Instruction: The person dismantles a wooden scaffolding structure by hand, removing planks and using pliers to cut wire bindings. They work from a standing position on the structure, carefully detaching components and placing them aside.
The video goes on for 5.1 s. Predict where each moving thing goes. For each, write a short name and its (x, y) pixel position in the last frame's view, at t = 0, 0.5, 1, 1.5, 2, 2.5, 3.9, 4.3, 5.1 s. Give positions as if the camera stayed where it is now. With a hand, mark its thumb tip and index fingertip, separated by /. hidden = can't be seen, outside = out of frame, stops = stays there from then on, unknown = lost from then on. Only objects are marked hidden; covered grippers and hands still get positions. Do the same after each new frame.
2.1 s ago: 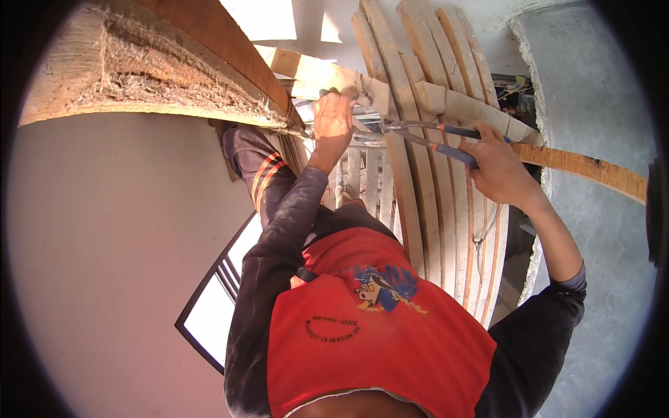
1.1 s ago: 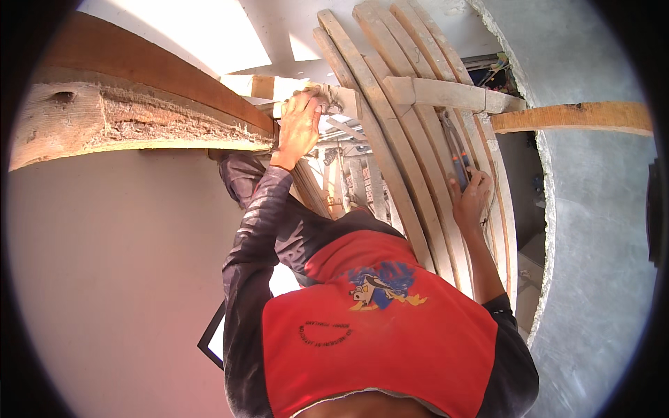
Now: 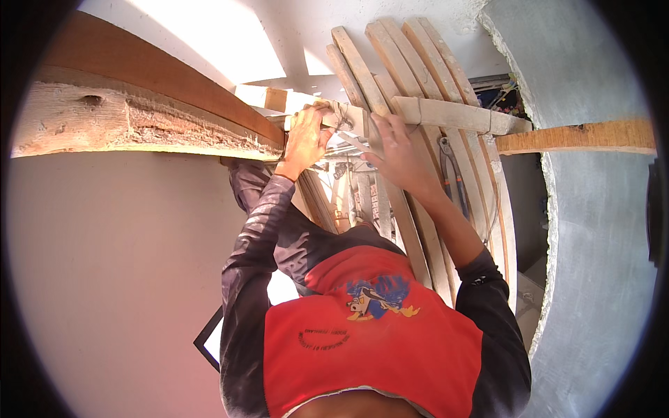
short wooden plank: (297, 104) (295, 106) (292, 107) (282, 107) (252, 91) (261, 63) (287, 69) (270, 95) (254, 109)
left hand: (333, 130)/(328, 112) (301, 110)/(285, 95) (274, 86)/(264, 98) (258, 94)/(259, 100) (243, 74)/(245, 85) (285, 54)/(260, 65) (324, 148)/(314, 149) (337, 153)/(324, 152) (327, 127)/(311, 124)
right hand: (371, 149)/(380, 118) (353, 138)/(357, 108) (360, 142)/(359, 111) (343, 139)/(345, 116) (322, 137)/(323, 108) (318, 140)/(330, 115) (314, 128)/(316, 99) (319, 134)/(305, 106) (334, 145)/(337, 124)

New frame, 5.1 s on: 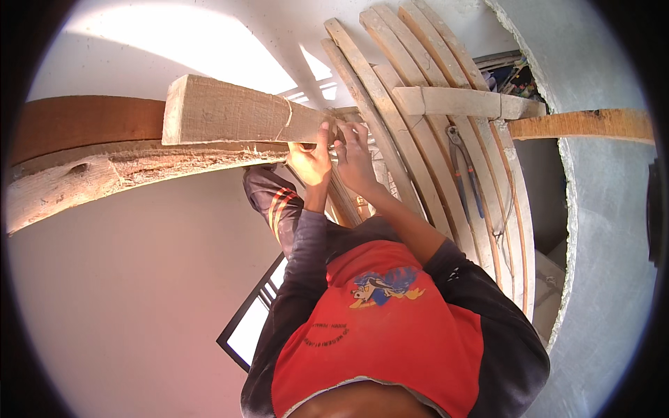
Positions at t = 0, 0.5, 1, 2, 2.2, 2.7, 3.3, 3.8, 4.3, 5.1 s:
pliers with blue and orange handles: (463, 168) (463, 168) (463, 168) (463, 168) (463, 168) (463, 168) (463, 168) (463, 168) (463, 168) (400, 211)
short wooden plank: (251, 116) (278, 162) (252, 152) (212, 222) (228, 184) (483, 156) (504, 253) (504, 256) (509, 247) (509, 247)
bundle of binding wire: (336, 126) (336, 126) (336, 126) (336, 126) (336, 126) (337, 127) (337, 128) (336, 132) (325, 132) (315, 136)
left hand: (329, 125)/(312, 123) (340, 137)/(332, 133) (325, 133)/(314, 134) (311, 197)/(288, 182) (332, 198)/(309, 175) (479, 250)/(485, 222) (346, 146)/(330, 141) (340, 141)/(339, 142) (331, 148)/(327, 143) (322, 151)/(316, 145)
right hand: (339, 141)/(340, 120) (339, 132)/(338, 121) (346, 126)/(345, 114) (352, 161)/(356, 142) (388, 197)/(391, 171) (467, 253)/(501, 237) (468, 297)/(490, 301) (498, 247)/(512, 237) (459, 182)/(475, 167) (407, 228)/(393, 217)

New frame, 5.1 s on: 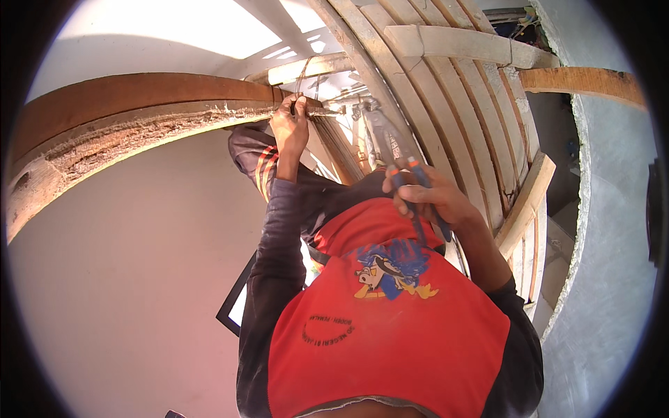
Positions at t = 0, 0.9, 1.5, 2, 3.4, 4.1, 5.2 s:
pliers with blue and orange handles: (400, 165) (326, 158) (326, 157) (327, 158) (340, 166) (339, 163) (344, 161)
bundle of binding wire: (300, 88) (286, 87) (288, 88) (289, 87) (297, 96) stops
left hand: (309, 103)/(302, 97) (288, 107)/(283, 97) (296, 107)/(284, 92) (295, 110)/(279, 94) (329, 117)/(332, 133) (315, 105)/(316, 103) (316, 107)/(315, 104)
right hand: (409, 185)/(393, 173) (336, 175)/(326, 164) (337, 172)/(324, 151) (330, 171)/(323, 160) (326, 189)/(340, 190) (337, 184)/(337, 186) (343, 178)/(344, 181)

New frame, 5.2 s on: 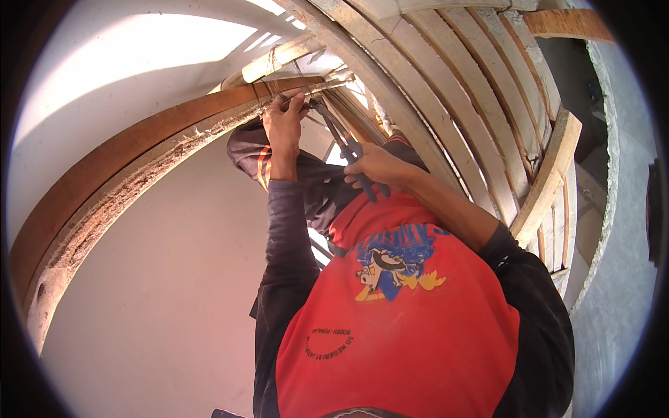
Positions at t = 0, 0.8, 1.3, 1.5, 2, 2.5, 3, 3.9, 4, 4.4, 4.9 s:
pliers with blue and orange handles: (346, 144) (348, 127) (345, 117) (355, 126) (352, 135) (340, 139) (337, 143) (363, 139) (353, 133) (372, 144) (483, 153)
bundle of binding wire: (280, 92) (280, 87) (273, 82) (272, 73) (273, 87) (277, 84) (280, 82) (273, 75) (276, 72) (245, 33) (197, 87)
left hand: (301, 95)/(300, 92) (279, 83)/(290, 84) (272, 82)/(282, 81) (260, 73)/(273, 71) (268, 87)/(277, 82) (273, 86)/(283, 81) (276, 85)/(285, 79) (267, 78)/(276, 80) (264, 75)/(273, 78) (236, 33)/(245, 33) (175, 128)/(203, 137)
right hand: (345, 164)/(347, 167) (352, 151)/(364, 138) (348, 144)/(359, 135) (344, 142)/(347, 142) (357, 164)/(351, 151) (351, 167)/(341, 146) (347, 169)/(335, 150) (354, 160)/(363, 161) (351, 158)/(356, 158) (371, 173)/(369, 165) (483, 200)/(486, 168)

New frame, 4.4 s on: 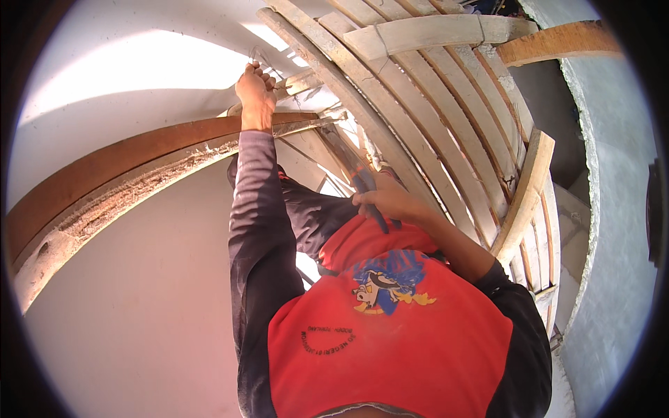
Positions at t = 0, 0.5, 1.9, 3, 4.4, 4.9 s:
pliers with blue and orange handles: (361, 171) (455, 173) (541, 244) stops
bundle of binding wire: (257, 63) (218, 102) (458, 197) (425, 169) (361, 157) (361, 173)
left hand: (249, 62)/(257, 63) (196, 133)/(218, 146) (417, 217)/(396, 222) (339, 147)/(308, 154) (266, 85)/(280, 60) (200, 83)/(213, 62)
right hand: (359, 197)/(358, 191) (459, 215)/(462, 187) (508, 237)/(507, 178) (512, 185)/(502, 169) (434, 218)/(425, 206) (414, 215)/(406, 202)

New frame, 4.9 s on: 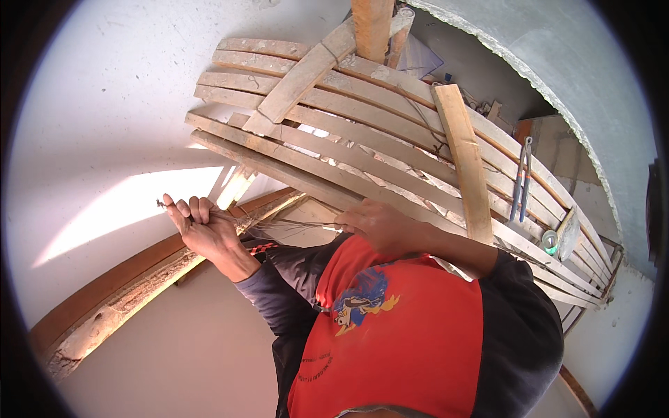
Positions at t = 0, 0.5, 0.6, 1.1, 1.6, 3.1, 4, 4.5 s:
short wooden plank: (468, 162) (468, 162) (468, 162) (468, 162) (471, 177) (449, 169) (447, 173) (454, 160)
bundle of binding wire: (282, 223) (258, 225) (262, 224) (250, 197) (239, 177) (367, 152) (368, 155) (380, 159)
left hand: (165, 212)/(166, 197) (134, 220)/(136, 203) (138, 220)/(140, 205) (210, 187)/(212, 178) (230, 176)/(231, 167) (373, 159)/(361, 161) (373, 164)/(364, 165) (377, 167)/(374, 166)
right hand: (350, 230)/(339, 224) (339, 220)/(329, 219) (339, 225)/(330, 224) (378, 193)/(375, 193) (468, 183)/(470, 172) (447, 198)/(468, 163) (445, 191)/(472, 166) (462, 201)/(482, 172)

